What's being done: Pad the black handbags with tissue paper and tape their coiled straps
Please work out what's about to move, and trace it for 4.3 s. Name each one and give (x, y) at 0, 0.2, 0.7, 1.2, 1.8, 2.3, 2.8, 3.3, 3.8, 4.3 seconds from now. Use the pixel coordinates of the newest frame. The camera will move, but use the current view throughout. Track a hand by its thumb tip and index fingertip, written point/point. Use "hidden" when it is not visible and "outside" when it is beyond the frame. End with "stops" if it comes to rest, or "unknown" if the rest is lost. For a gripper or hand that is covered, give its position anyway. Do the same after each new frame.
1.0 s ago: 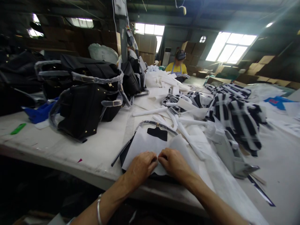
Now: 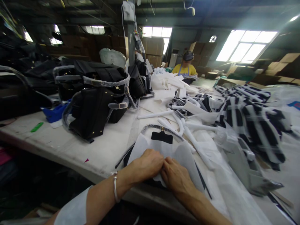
black handbag: (162, 161) (160, 162) (161, 162) (162, 162) (162, 164) (163, 165) (163, 166) (161, 167) (160, 169) (162, 170)
white tissue sheet: (162, 154) (160, 156) (158, 162) (158, 163) (159, 165) (160, 166) (161, 166) (162, 169) stops
left hand: (158, 164)/(158, 167) (157, 161)/(158, 162) (155, 152)/(155, 147) (160, 149)/(153, 146) (157, 145)/(153, 147) (157, 146)/(152, 143) (157, 149)/(158, 152) (161, 165)/(157, 161) (166, 193)/(164, 170) (164, 193)/(165, 177)
right hand: (163, 168)/(161, 169) (166, 164)/(162, 166) (162, 154)/(164, 150) (162, 150)/(168, 153) (165, 147)/(170, 154) (164, 148)/(171, 150) (168, 146)/(176, 133) (163, 154)/(163, 149) (165, 166)/(159, 163) (167, 177)/(159, 164)

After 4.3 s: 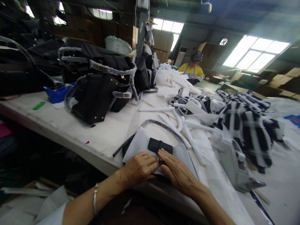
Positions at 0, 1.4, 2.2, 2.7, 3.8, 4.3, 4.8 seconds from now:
black handbag: (158, 159) (155, 158) (159, 149) (158, 148) hidden hidden (158, 146)
white tissue sheet: (157, 159) (149, 154) (153, 147) (153, 148) stops
left hand: (158, 178)/(160, 165) (153, 178)/(159, 165) (153, 160)/(163, 155) (149, 159)/(161, 155) unknown
right hand: (163, 165)/(157, 154) (157, 158)/(159, 162) (165, 159)/(160, 149) (163, 164)/(160, 150) (172, 117)/(170, 116) (175, 112)/(172, 112) (201, 111)/(199, 111)

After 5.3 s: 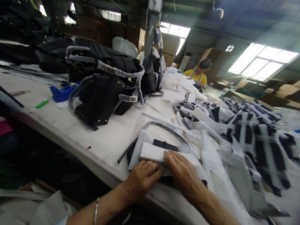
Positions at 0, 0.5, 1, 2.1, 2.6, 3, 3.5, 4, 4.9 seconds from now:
black handbag: (163, 159) (164, 162) (165, 163) (164, 168) (165, 161) (165, 158) (164, 159) (166, 167) (165, 161)
white tissue sheet: (144, 139) (144, 139) (144, 139) (144, 139) (144, 139) (144, 139) (144, 139) (148, 143) (147, 145)
white rectangular foam pad: (166, 156) (167, 158) (166, 162) (164, 169) (164, 164) (165, 163) (164, 163) (168, 163) (168, 163)
white foam tube: hidden hidden hidden hidden hidden hidden (191, 125) (150, 219) (164, 187)
left hand: (157, 176)/(165, 170) (156, 178)/(162, 173) (156, 181)/(163, 177) (164, 184)/(162, 165) (160, 176)/(168, 166) (159, 175)/(165, 167) (160, 176)/(165, 167) (158, 171)/(169, 166) (164, 176)/(170, 170)
right hand: (171, 164)/(162, 159) (173, 166)/(163, 157) (169, 174)/(160, 163) (168, 180)/(166, 167) (163, 179)/(164, 162) (188, 145)/(184, 142) (198, 133)/(195, 130) outside (190, 191)/(192, 182)

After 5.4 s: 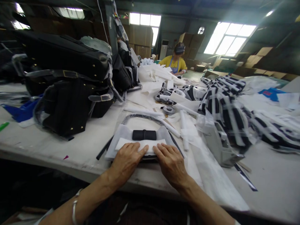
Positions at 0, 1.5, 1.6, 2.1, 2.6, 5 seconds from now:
black handbag: (143, 144) (139, 145) (138, 143) (137, 145) (139, 142) (130, 123)
white tissue sheet: (126, 134) (124, 130) (124, 128) (122, 130) (123, 128) (102, 130)
white rectangular foam pad: (142, 146) (135, 142) (133, 140) (132, 142) (131, 137) hidden
white foam tube: (149, 158) hidden hidden (148, 156) (147, 151) (129, 125)
long translucent paper strip: hidden hidden hidden (204, 157) (204, 160) (146, 191)
left hand: (140, 152)/(148, 146) (141, 152)/(147, 142) (136, 149)/(144, 139) (130, 152)/(140, 145) (129, 149)/(137, 140) (120, 133)/(118, 121)
right hand: (159, 154)/(155, 148) (154, 151)/(148, 140) (151, 149)/(145, 136) (165, 151)/(158, 143) (195, 137)/(193, 139) (159, 194)/(166, 198)

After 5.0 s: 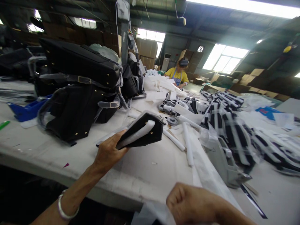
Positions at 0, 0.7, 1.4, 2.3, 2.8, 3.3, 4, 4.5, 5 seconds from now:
black handbag: (138, 133) (140, 132) (151, 153) (151, 152) (148, 153) (149, 156) (151, 155) (151, 154) (149, 153)
white tissue sheet: (107, 137) (109, 136) (136, 136) stops
long translucent paper strip: (154, 211) (154, 199) (153, 188) (153, 164) (149, 190) (156, 176) (166, 205) (163, 183) (161, 179)
left hand: (127, 142)/(126, 130) (126, 143)/(126, 131) (147, 165)/(155, 159) (149, 166)/(155, 159) (149, 165)/(159, 159) (149, 166)/(160, 161) (151, 166)/(162, 162) (150, 164)/(162, 161) (146, 164)/(159, 160)

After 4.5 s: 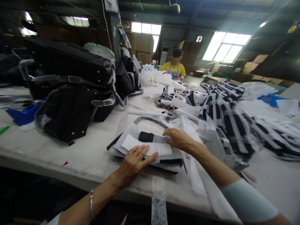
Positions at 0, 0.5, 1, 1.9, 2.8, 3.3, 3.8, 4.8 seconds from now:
black handbag: (146, 149) (144, 148) (145, 147) (144, 146) (137, 144) (138, 143) (140, 144) (140, 144)
white tissue sheet: (133, 132) (130, 132) (131, 131) (122, 127) (122, 127) (124, 127) stops
white rectangular foam pad: (147, 148) (144, 148) (143, 147) (137, 135) (134, 142) (137, 144) stops
long translucent paper strip: (159, 175) (157, 172) (152, 174) (138, 182) (138, 182) (141, 176) (147, 176) (148, 180)
left hand: (145, 158)/(157, 154) (141, 158)/(154, 153) (141, 157)/(152, 151) (137, 146)/(149, 138) (131, 152)/(142, 149) (136, 153)/(144, 150) (138, 153)/(148, 150) (146, 159)/(153, 152)
right hand: (169, 140)/(162, 135) (161, 139)/(158, 140) (165, 137)/(162, 140) (170, 165)/(169, 167) (158, 123)/(152, 122) (154, 120)/(154, 121) (159, 139)/(157, 140) (157, 162)/(150, 157)

